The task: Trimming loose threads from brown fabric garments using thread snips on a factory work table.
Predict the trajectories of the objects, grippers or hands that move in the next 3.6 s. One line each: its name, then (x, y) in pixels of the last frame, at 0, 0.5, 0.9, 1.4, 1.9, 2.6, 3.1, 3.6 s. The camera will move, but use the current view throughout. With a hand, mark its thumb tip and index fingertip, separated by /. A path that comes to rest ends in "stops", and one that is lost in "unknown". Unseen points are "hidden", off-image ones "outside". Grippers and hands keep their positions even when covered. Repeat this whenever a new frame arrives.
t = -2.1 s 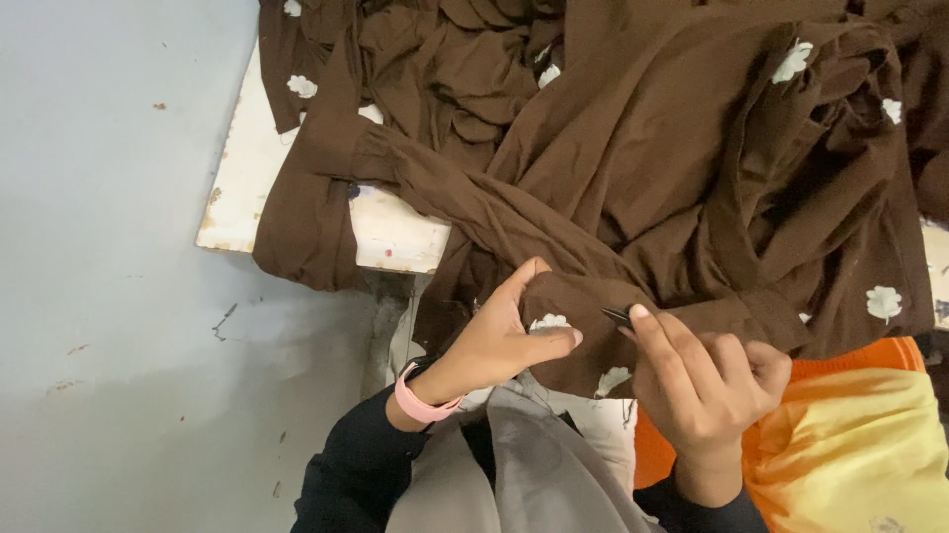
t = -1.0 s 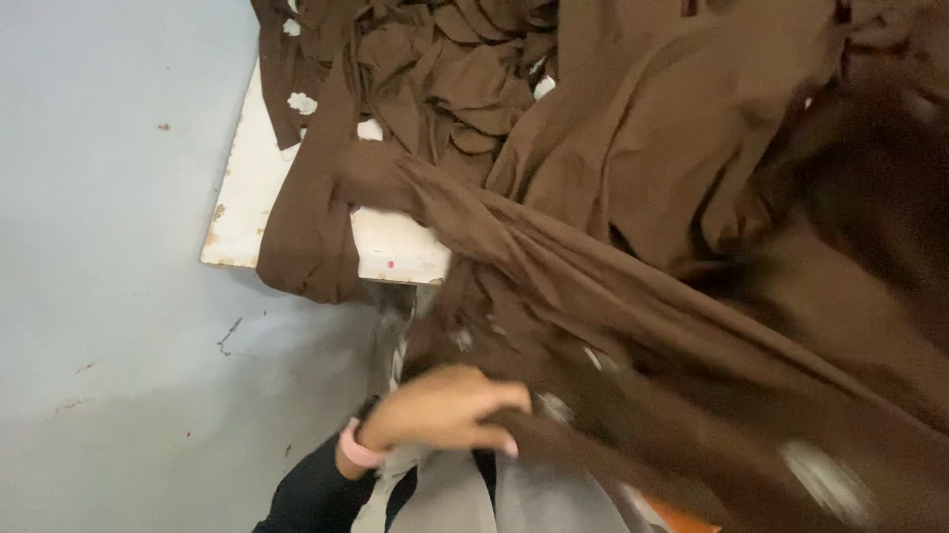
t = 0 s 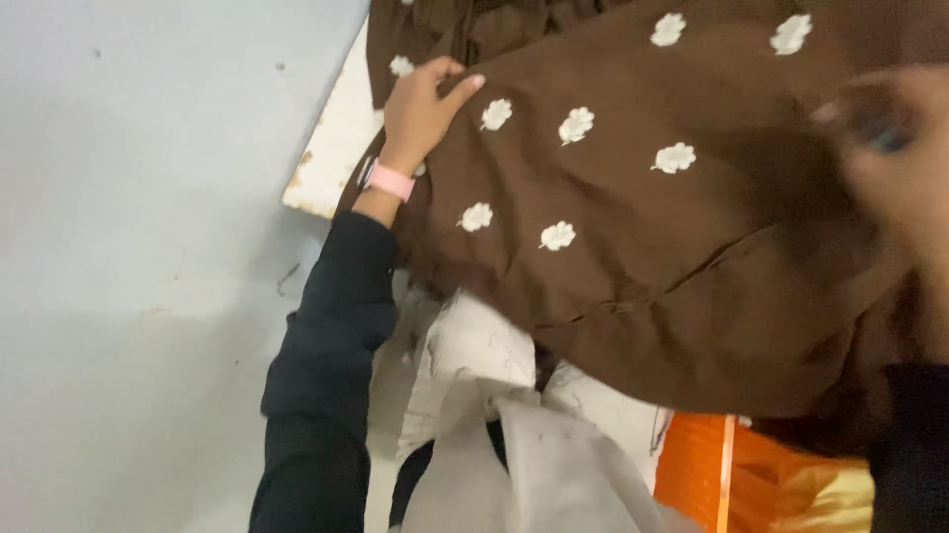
brown garment with white embroidered motifs: (682, 215) (655, 208) (631, 217) (650, 240) (646, 250) (634, 246) (622, 251) (646, 241)
black and teal thread snips: (881, 133) (762, 187) (777, 191) (679, 514) (624, 404) (564, 357) (528, 379) (543, 390)
left hand: (481, 79)/(464, 76) (392, 86)/(362, 88) (488, 326)/(472, 318) (517, 371)/(508, 312) (537, 357)/(529, 324) (538, 361)/(526, 299) (501, 365)/(497, 282) (482, 381)/(498, 325)
right hand: (824, 111)/(846, 101) (766, 161)/(762, 134) (771, 166)/(767, 138) (738, 397)/(743, 413) (570, 437)/(597, 375) (553, 356)/(578, 361) (520, 380)/(549, 382) (530, 394)/(555, 384)

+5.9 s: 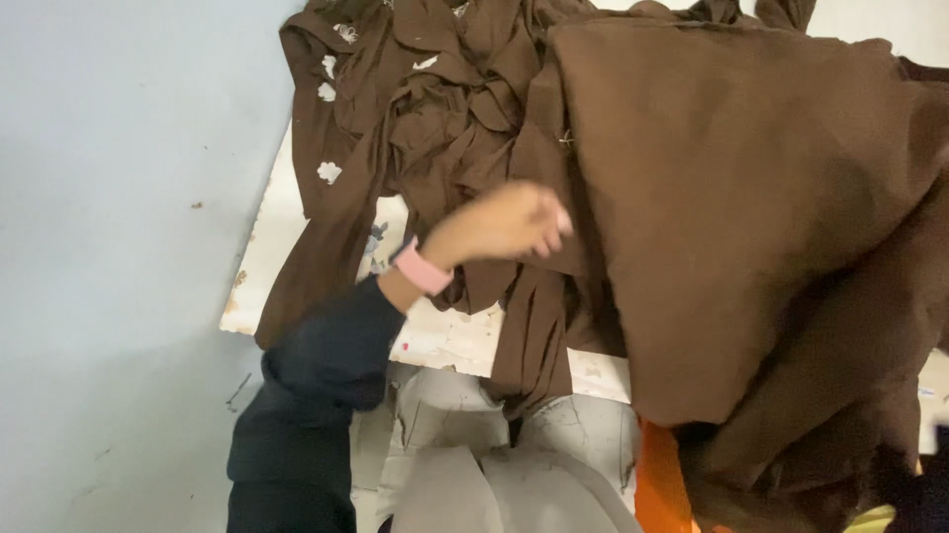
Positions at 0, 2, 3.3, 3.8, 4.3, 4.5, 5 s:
brown garment with white embroidered motifs: (749, 222) (789, 239) (727, 261) (722, 288) (716, 269) (718, 273) (741, 284)
black and teal thread snips: hidden hidden (741, 498) (707, 483) (595, 384) (638, 420) (613, 410)
left hand: (570, 217)/(574, 217) (586, 67)/(566, 21) (626, 395)/(591, 391) (575, 362)/(571, 356) (574, 363)/(563, 333) (563, 355)/(555, 326) (585, 385)/(570, 345)
right hand: (834, 259)/(848, 272) (898, 284)/(907, 305) (752, 492)/(728, 447) (676, 460)/(677, 438) (593, 369)/(581, 360) (603, 397)/(593, 393) (605, 382)/(596, 387)

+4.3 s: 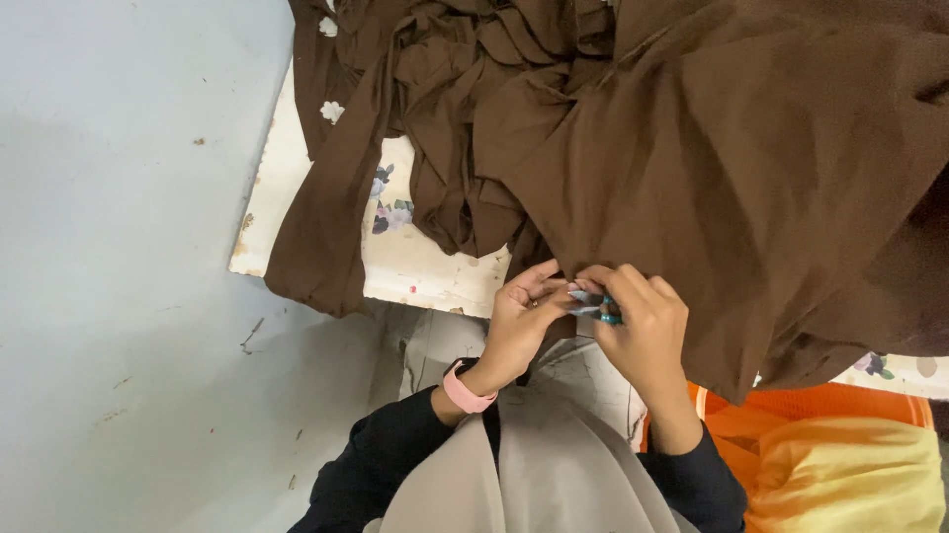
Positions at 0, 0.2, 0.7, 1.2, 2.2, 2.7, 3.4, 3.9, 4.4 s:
brown garment with white embroidered motifs: (727, 185) (728, 187) (751, 195) (757, 200) (762, 205) (761, 204) (760, 209) stops
black and teal thread snips: (596, 306) (638, 337) (613, 328) (630, 338) (648, 343) (648, 353) (669, 352) (691, 367) (640, 348)
left hand: (576, 289)/(566, 263) (565, 281)/(558, 255) (587, 307)/(572, 271) (595, 308)/(577, 269) (597, 322)/(580, 276) (597, 324)/(577, 278) (586, 310)/(573, 267) (575, 299)/(563, 266) (577, 312)/(562, 265)
right hand: (594, 292)/(583, 282) (603, 318)/(594, 312) (606, 302)/(597, 305) (605, 304)/(604, 303) (619, 332)/(639, 334) (615, 325)/(622, 322) (635, 327)/(649, 310) (638, 340)/(653, 332) (608, 333)/(636, 332)

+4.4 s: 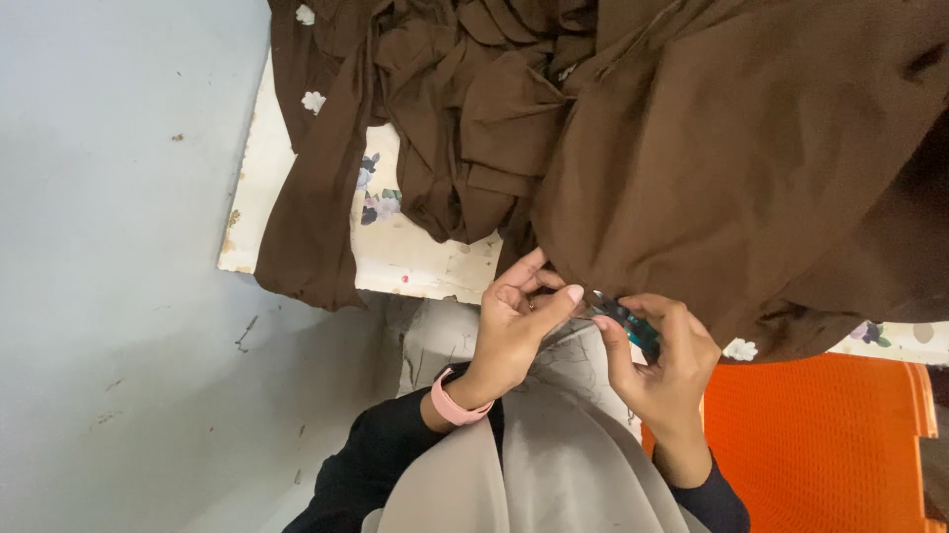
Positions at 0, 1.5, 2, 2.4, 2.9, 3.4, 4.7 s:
black and teal thread snips: (630, 324) (638, 337) (666, 349) (633, 330) (645, 334) (637, 317) (642, 363)
left hand: (567, 292)/(551, 246) (591, 313)/(555, 238) (575, 296)/(562, 283) (582, 305)/(569, 250) (569, 288)/(533, 219) (564, 281)/(510, 204) (572, 300)/(563, 240)
right hand: (598, 311)/(626, 308) (608, 319)/(626, 316) (632, 312)/(644, 311) (608, 313)/(627, 306) (621, 312)/(635, 303) (591, 294)/(599, 283) (591, 357)/(605, 327)

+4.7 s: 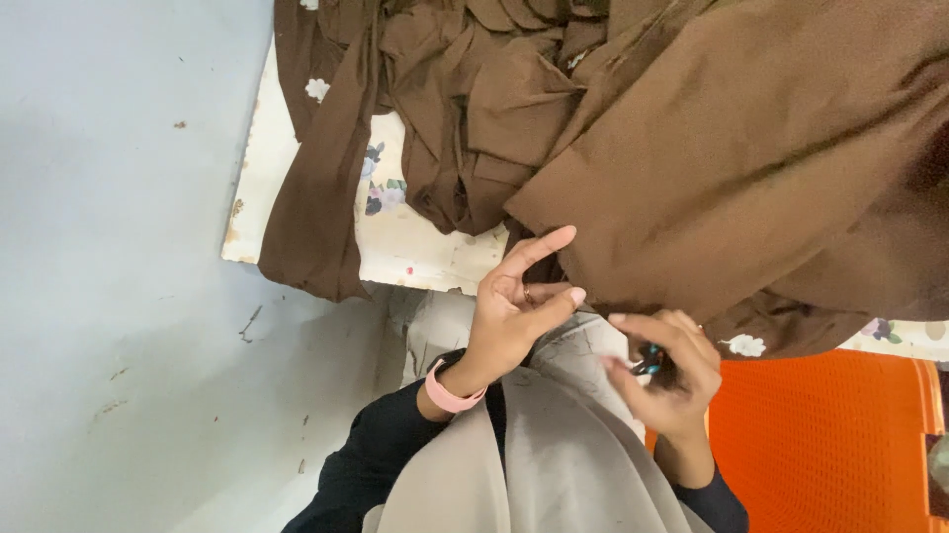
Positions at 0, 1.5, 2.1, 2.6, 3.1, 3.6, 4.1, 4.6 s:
black and teal thread snips: (649, 360) (619, 322) (625, 318) (650, 346) (629, 317) (640, 336) (629, 337) (679, 354)
left hand: (578, 295)/(570, 234) (570, 294)/(557, 232) (567, 291)/(553, 234) (566, 285)/(549, 219) (580, 292)/(548, 217) (572, 297)/(542, 220) (580, 313)/(550, 228) (499, 142)/(456, 42)
right hand: (597, 354)/(612, 323) (590, 311)/(602, 294) (596, 303)/(601, 292) (604, 315)/(603, 323) (597, 288)/(598, 282) (604, 329)/(629, 315) (600, 321)/(614, 323) (670, 361)/(670, 344)

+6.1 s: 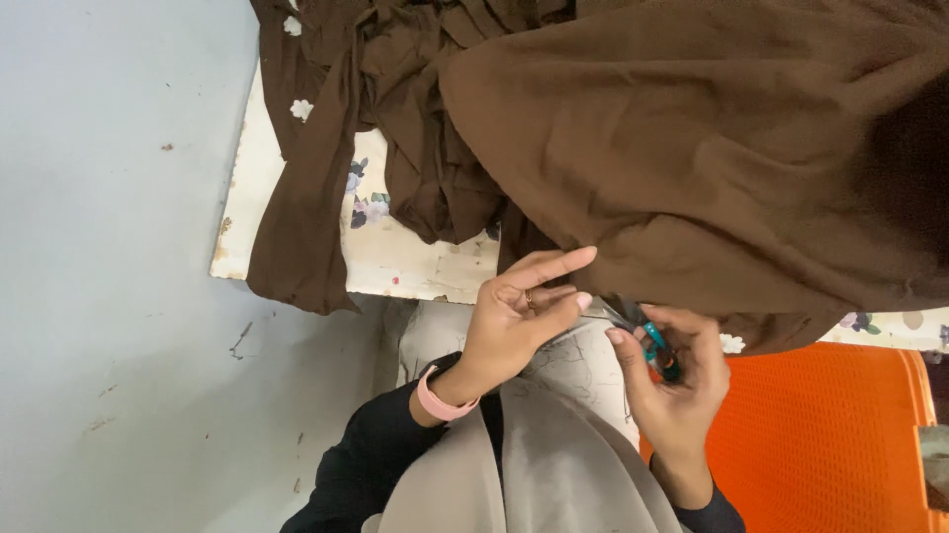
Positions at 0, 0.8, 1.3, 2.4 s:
brown garment with white embroidered motifs: (719, 170) (716, 174) (717, 175) (745, 138)
black and teal thread snips: (647, 338) (634, 341) (632, 339) (727, 399)
left hand: (586, 299)/(589, 252) (584, 312)/(590, 268) (585, 317)/(594, 276) (476, 50)/outside
right hand: (617, 333)/(652, 318) (613, 330)/(623, 326) (610, 329)/(625, 324) (663, 381)/(685, 366)

